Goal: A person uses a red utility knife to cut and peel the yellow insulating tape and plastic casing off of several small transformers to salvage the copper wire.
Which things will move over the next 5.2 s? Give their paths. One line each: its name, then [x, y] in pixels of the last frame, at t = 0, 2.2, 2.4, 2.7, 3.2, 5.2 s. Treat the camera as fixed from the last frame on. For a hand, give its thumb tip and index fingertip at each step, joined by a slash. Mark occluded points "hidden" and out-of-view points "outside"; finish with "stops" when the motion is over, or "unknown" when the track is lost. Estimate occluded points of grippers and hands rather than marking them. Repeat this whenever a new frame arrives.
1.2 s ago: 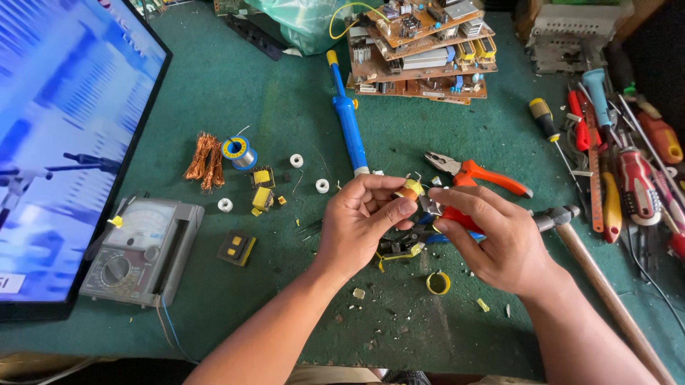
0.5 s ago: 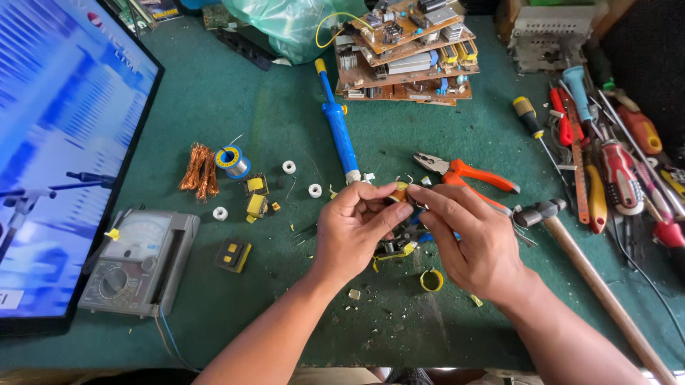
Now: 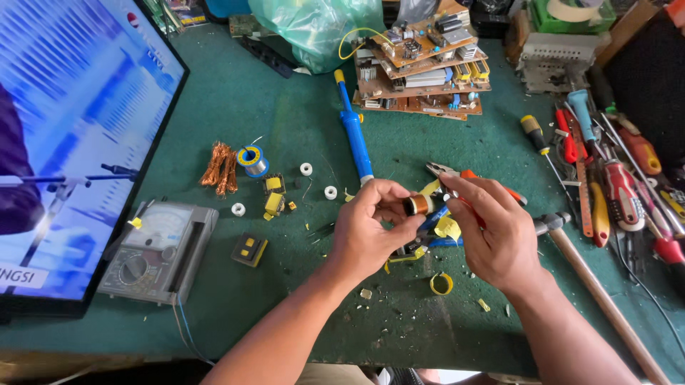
small transformer bobbin with copper winding: [418, 204] hidden [367, 181] [417, 192] [426, 208] hidden
red utility knife: [467, 209] [506, 198] [543, 184] [520, 188] [482, 243] [502, 268]
curled strip of yellow insulating tape: [431, 189] hidden [479, 181] [474, 192] hidden [462, 238]
left hand: [422, 218]/[407, 193] [312, 146]/[321, 151] [365, 197]/[348, 176] [422, 208]/[393, 197] [425, 215]/[415, 192] [352, 173]/[351, 169]
right hand: [450, 196]/[443, 176] [475, 200]/[471, 191] [485, 180]/[490, 169] [484, 185]/[482, 175] [434, 229]/[434, 216] unknown

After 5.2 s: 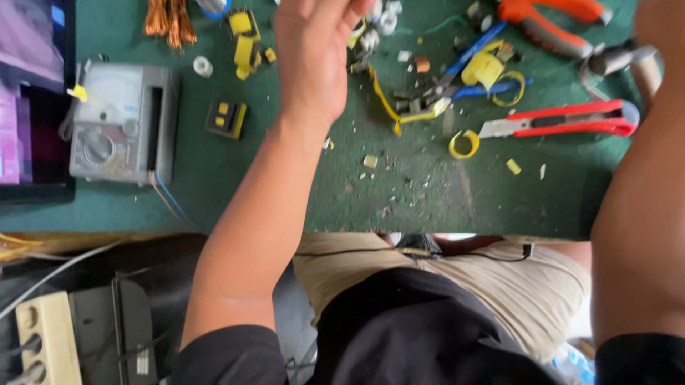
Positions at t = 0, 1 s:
left hand: outside [479, 74]/outside

